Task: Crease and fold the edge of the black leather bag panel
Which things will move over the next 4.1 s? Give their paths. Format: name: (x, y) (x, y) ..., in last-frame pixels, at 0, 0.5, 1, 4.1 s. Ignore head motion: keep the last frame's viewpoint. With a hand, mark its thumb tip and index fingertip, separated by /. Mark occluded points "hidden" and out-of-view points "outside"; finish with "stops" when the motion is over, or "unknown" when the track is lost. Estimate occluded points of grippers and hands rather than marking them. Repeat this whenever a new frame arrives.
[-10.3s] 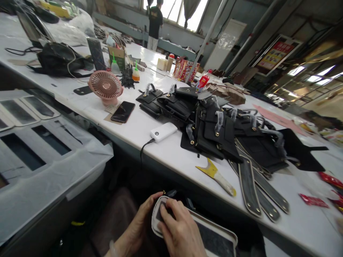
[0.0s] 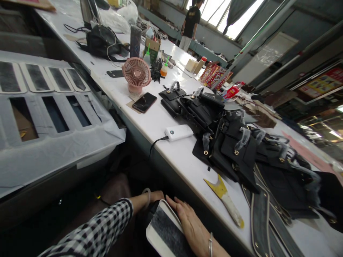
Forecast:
black leather bag with white-edged panel: (170, 236) (167, 233) (170, 238) (183, 247)
right hand: (177, 205)/(167, 197) (167, 200)/(156, 191) (177, 213)/(167, 198) outside

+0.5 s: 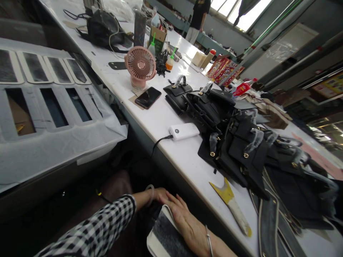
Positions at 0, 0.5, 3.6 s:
black leather bag with white-edged panel: (169, 239) (173, 246) outside
left hand: (177, 199)/(175, 197) (184, 195)/(179, 198) outside
right hand: (171, 207)/(159, 195) (182, 222)/(170, 203) outside

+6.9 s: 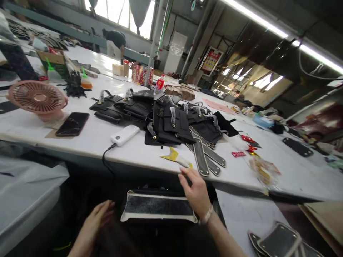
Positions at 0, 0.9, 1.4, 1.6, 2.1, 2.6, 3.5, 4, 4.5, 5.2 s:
black leather bag with white-edged panel: (159, 206) (161, 209) (169, 210) (170, 209) (167, 206) (173, 204) (175, 204) (174, 202) (171, 201) (167, 206)
yellow forked scraper tool: (176, 158) (205, 212) (210, 227) (213, 233) (219, 251) (203, 239) (200, 231) (194, 223) (192, 225) (201, 244)
left hand: (112, 201)/(113, 201) (195, 231)/(214, 213) (196, 227)/(203, 217) (194, 225)/(200, 216) (196, 226)/(208, 224) (195, 217)/(211, 211) (194, 212)/(210, 208) (195, 211)/(211, 206) (193, 209)/(214, 198) (194, 203)/(199, 192)
right hand: (181, 176)/(178, 170) (200, 201)/(194, 213) unknown

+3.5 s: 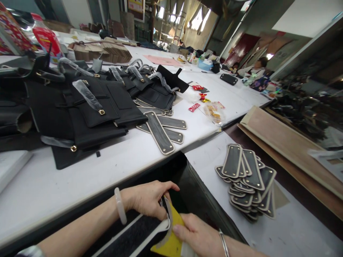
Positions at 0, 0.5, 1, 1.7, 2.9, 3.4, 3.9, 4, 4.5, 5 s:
black leather bag with white-edged panel: (134, 237) (135, 231) (131, 233) outside (130, 247) (132, 244) (129, 249) (127, 249) (128, 245) (127, 245)
yellow forked scraper tool: (176, 239) (166, 233) (164, 236) (182, 255) (157, 186) (166, 188) (176, 190) (179, 190) (174, 191) (168, 190)
left hand: (164, 221)/(181, 193) (164, 220)/(181, 192) (162, 219)/(181, 181) (158, 216)/(164, 186) (157, 199)/(161, 209) (156, 198)/(159, 207) (158, 201)/(162, 206) (156, 202)/(160, 201) (152, 202)/(150, 175) (152, 201)/(161, 190)
right hand: (170, 227)/(172, 240) (167, 224)/(163, 239) (164, 224)/(161, 236) (174, 243)/(161, 248) (146, 187)/(141, 198) unknown

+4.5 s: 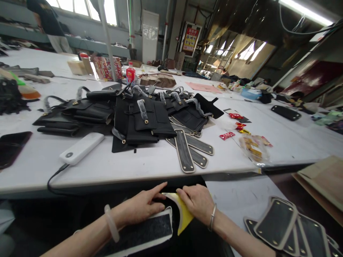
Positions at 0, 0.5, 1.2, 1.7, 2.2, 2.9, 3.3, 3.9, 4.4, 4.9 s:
black leather bag with white-edged panel: (137, 233) (137, 231) (132, 235) (125, 237) (116, 247) (111, 245) (102, 244) (96, 247) (99, 245) (106, 245)
yellow forked scraper tool: (185, 210) (180, 206) (179, 210) (177, 219) (185, 222) (150, 207) (107, 213) (86, 218) (92, 214) (98, 218)
left hand: (163, 208)/(167, 184) (164, 205)/(174, 201) (166, 207)/(171, 209) (165, 210)/(168, 213) (111, 200)/(123, 187) (60, 245)/(87, 223) (58, 248)/(84, 222) (58, 250)/(67, 223) (65, 248)/(70, 226) (70, 249)/(80, 224)
right hand: (178, 189)/(184, 203) (167, 189)/(177, 196) (167, 193)/(176, 201) (167, 198)/(175, 209) (178, 199)/(183, 213) (141, 191)/(149, 199) (90, 202)/(109, 206) (59, 223)/(86, 211) (61, 228)/(89, 212) (69, 226)/(95, 215)

